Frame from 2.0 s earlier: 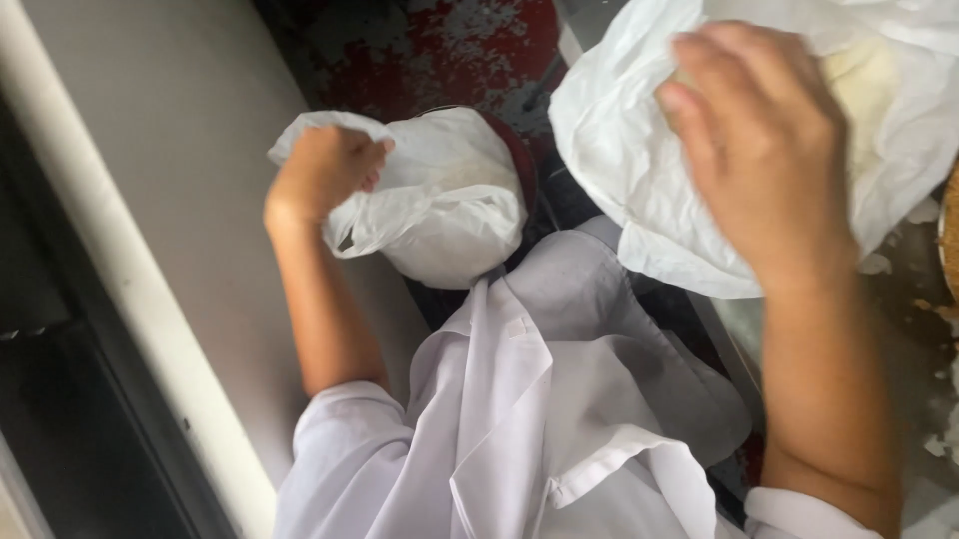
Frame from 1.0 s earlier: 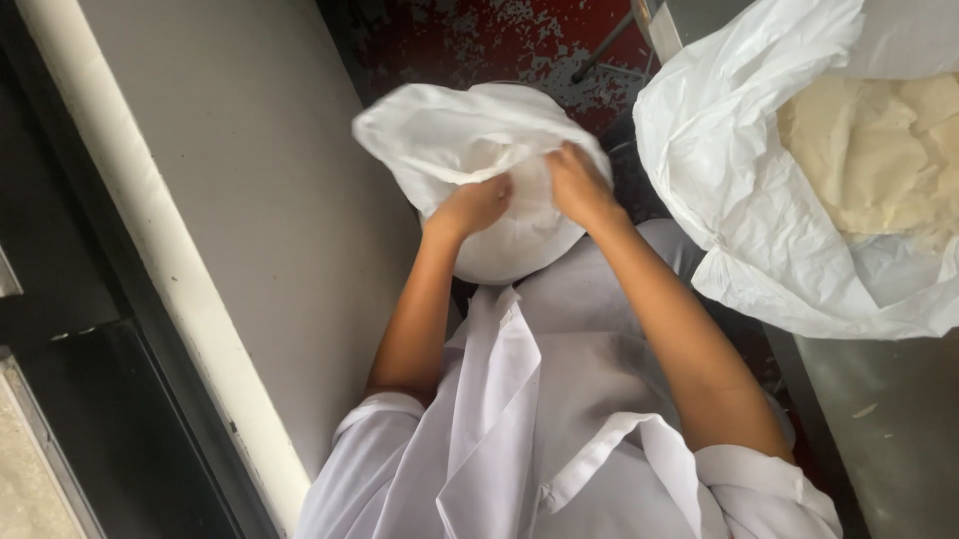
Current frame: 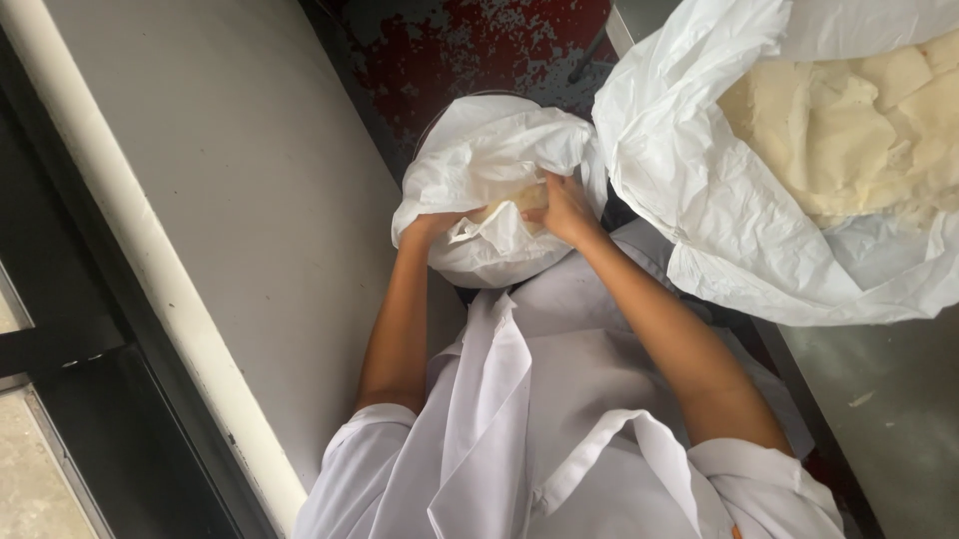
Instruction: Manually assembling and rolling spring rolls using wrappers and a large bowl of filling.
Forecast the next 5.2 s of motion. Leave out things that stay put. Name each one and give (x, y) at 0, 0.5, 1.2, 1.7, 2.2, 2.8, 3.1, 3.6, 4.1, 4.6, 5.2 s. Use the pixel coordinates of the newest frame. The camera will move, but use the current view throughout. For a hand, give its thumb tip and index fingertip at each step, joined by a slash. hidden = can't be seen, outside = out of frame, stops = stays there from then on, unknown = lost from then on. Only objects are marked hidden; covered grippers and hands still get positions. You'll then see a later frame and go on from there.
white plastic bag with handles: (499, 187) (498, 180) (494, 178) (460, 178) (465, 182) (430, 191) stops
thick stack of round wrappers: (512, 204) (509, 217) (519, 203) (456, 207) (443, 198) (917, 339) outside (832, 122) (811, 94) (819, 90) (810, 98)
left hand: (487, 197)/(475, 188) (502, 200)/(484, 180) (490, 192)/(480, 190) (439, 179)/(438, 174) (369, 154)/(388, 147) (458, 228)/(474, 228) (913, 156)/(941, 43) (718, 99)/(747, 32) (789, 221)/(779, 214) (752, 192)/(770, 181) (820, 201)/(851, 134)
right hand: (521, 213)/(541, 168) (517, 198)/(545, 166) (538, 174)/(562, 146) (509, 225)/(507, 184) (502, 196)/(533, 122) outside outside (738, 204)/(752, 160) (888, 79)/(877, 79) (802, 180)/(798, 121) outside

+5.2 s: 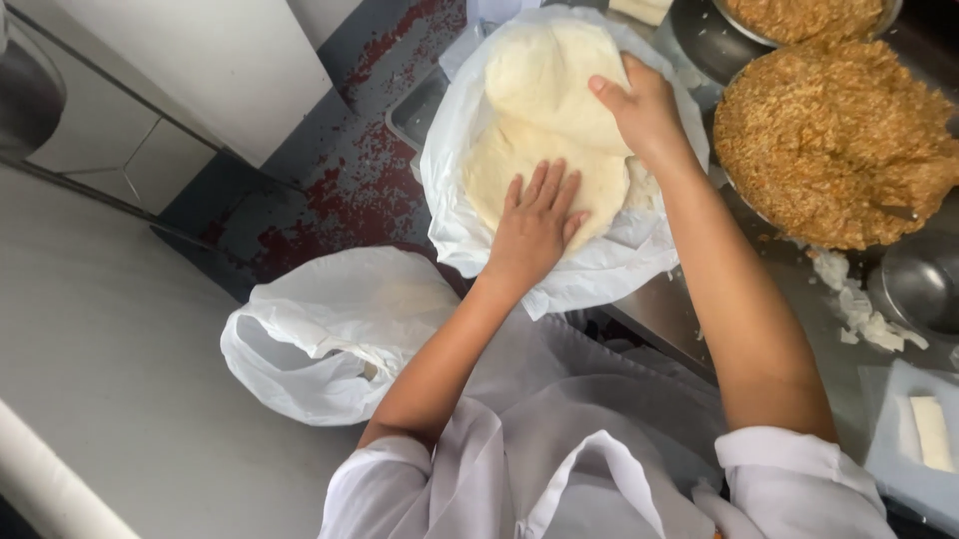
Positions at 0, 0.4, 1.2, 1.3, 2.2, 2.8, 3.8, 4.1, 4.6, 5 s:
thin bunch of round wrappers: hidden hidden (523, 203) (538, 193) (810, 255) (691, 317) (693, 302) (695, 303) (722, 326) (698, 365)
left hand: (587, 214)/(576, 173) (472, 148)/(488, 111) (515, 228)/(494, 206) (516, 221)/(491, 195) (629, 291)/(631, 238) (656, 362)/(656, 368) (659, 358)/(656, 358) (672, 355)/(650, 327) (675, 334)/(705, 310) (716, 317)/(704, 303)
right hand: (599, 75)/(596, 52) (698, 74)/(670, 27) (573, 195)/(567, 194) (600, 181)/(591, 185) outside/(954, 287) (678, 382)/(668, 375) (684, 358)/(692, 373) (701, 337)/(697, 329) (692, 325)/(739, 281) (757, 339)/(759, 324)

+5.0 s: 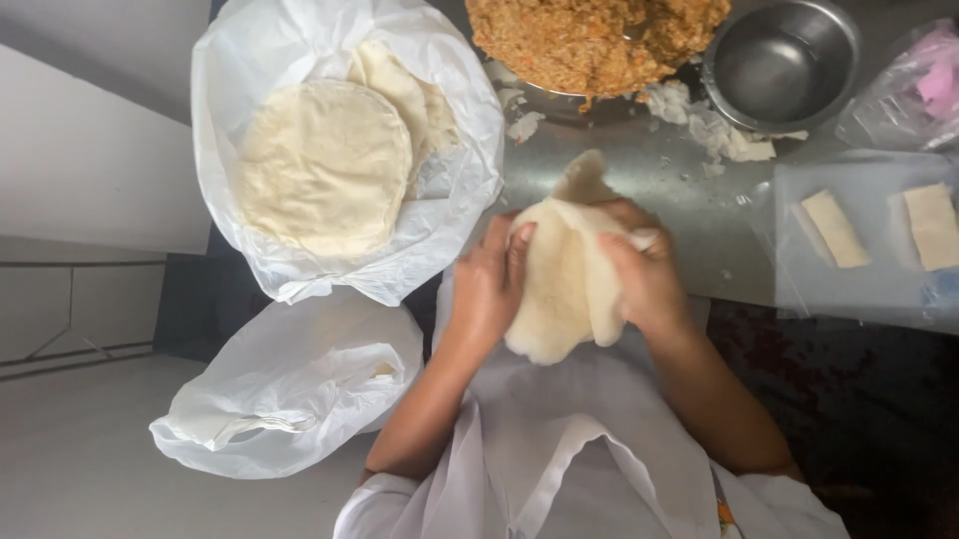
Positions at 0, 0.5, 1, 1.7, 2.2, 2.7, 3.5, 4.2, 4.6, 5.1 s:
thin bunch of round wrappers: (566, 277) (368, 164) (372, 168) (372, 168) (372, 168) (372, 168) (372, 168) hidden hidden hidden
wrapper made into a spring roll: hidden (815, 260) (652, 207) (624, 199) (603, 215) (576, 239) (597, 259) (694, 243) (608, 205) (569, 222)
thin wrapper with ragged edge: hidden hidden hidden hidden hidden hidden (551, 283) (355, 173) (370, 172) (370, 172)
left hand: (529, 233)/(524, 220) (353, 190)/(312, 139) (569, 271)/(573, 262) (582, 284)/(590, 289) (552, 279)/(542, 259) (506, 263)/(530, 222) (482, 214)/(505, 215) (326, 173)/(250, 124) (513, 240)/(540, 232) (542, 288)/(561, 265)
right hand: (597, 228)/(593, 211) (857, 253)/(831, 223) (657, 270)/(649, 250) (591, 293)/(586, 278) (576, 269)/(562, 255) (605, 218)/(595, 190) (628, 204)/(600, 198) (687, 240)/(669, 199) (689, 203)/(681, 172) outside

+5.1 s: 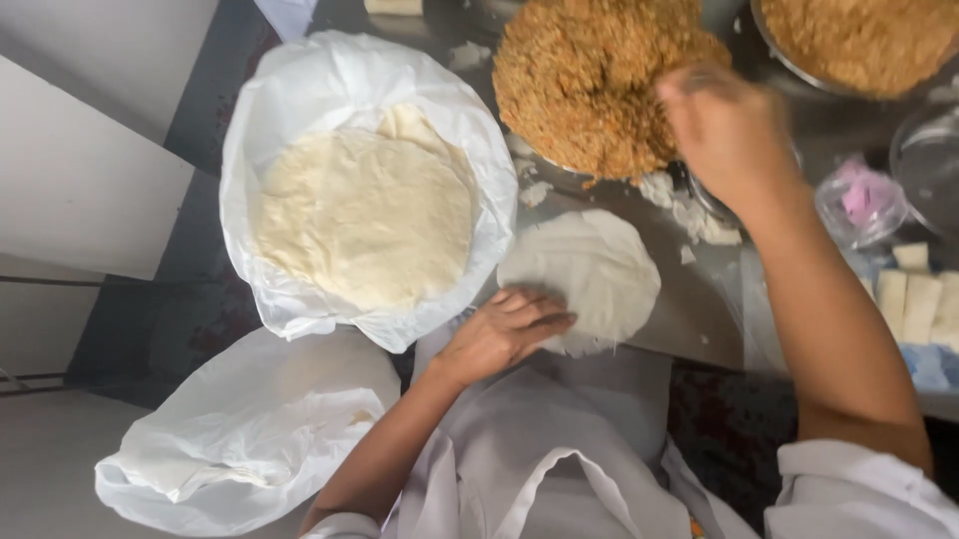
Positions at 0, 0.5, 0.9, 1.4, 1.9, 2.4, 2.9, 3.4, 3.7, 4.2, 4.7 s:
wrapper made into a spring roll: (581, 280) (583, 279) (581, 274) (582, 273) (580, 272) (581, 263) (585, 266) (568, 281) (561, 284) (585, 279) (582, 282)
metal fork: hidden (739, 34) (699, 251) (693, 278) (632, 142) (607, 142) stops
left hand: (553, 337)/(572, 318) (553, 322)/(573, 317) (549, 323)/(553, 331) (556, 342)/(557, 335) (575, 349)/(569, 345) (586, 307)/(585, 288) (552, 293)/(555, 281) (576, 323)/(588, 300) (511, 319)/(518, 307) (576, 315)/(589, 297) (582, 315)/(592, 301)
right hand: (674, 89)/(669, 97) (723, 32)/(699, 35) (694, 250)/(678, 257) (688, 273)/(667, 277) (628, 139)/(624, 139) (608, 305)/(596, 291) (629, 293)/(615, 280) (612, 320)/(597, 312) (585, 293)/(586, 296) (695, 211)/(710, 188) (590, 269)/(574, 236)

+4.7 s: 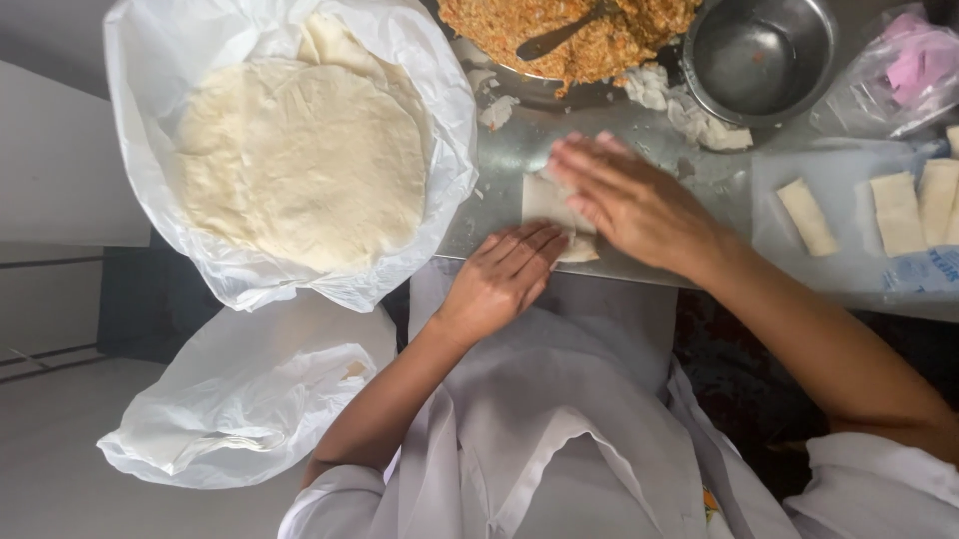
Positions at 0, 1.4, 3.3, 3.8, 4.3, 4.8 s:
wrapper made into a spring roll: (557, 219) (558, 195) hidden (842, 212) stops
thin wrapper with ragged edge: (336, 165) (336, 165) (330, 166) (484, 224) (481, 221) (472, 223)
left hand: (556, 259)/(567, 241) (543, 181)/(553, 178) (367, 244)/(376, 212) (421, 269)/(438, 249) (497, 309)/(497, 305) (495, 309)/(497, 299)
right hand: (566, 202)/(544, 164) (582, 182)/(573, 176) unknown

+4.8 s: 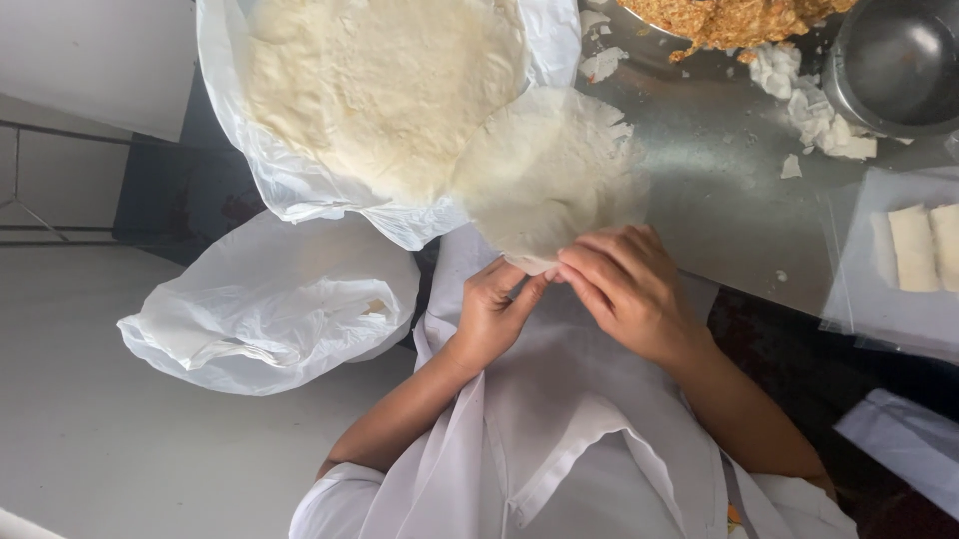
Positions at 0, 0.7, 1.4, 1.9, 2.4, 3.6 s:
thin wrapper with ragged edge: (548, 177) (592, 211) (824, 210) (697, 291) (655, 185) (657, 181)
thin round wrapper: hidden (583, 204) (475, 117) (426, 92) stops
metal fork: outside outside outside outside hidden (820, 224)
left hand: (549, 273)/(553, 263) (566, 239)/(597, 212) (412, 65)/(422, 78) (639, 236)/(636, 230) (598, 242)/(646, 224) (603, 239)/(603, 248)
right hand: (564, 267)/(558, 256) (626, 221)/(609, 178) (952, 197)/(944, 194) (717, 237)/(684, 222) outside (801, 211)/(768, 219)

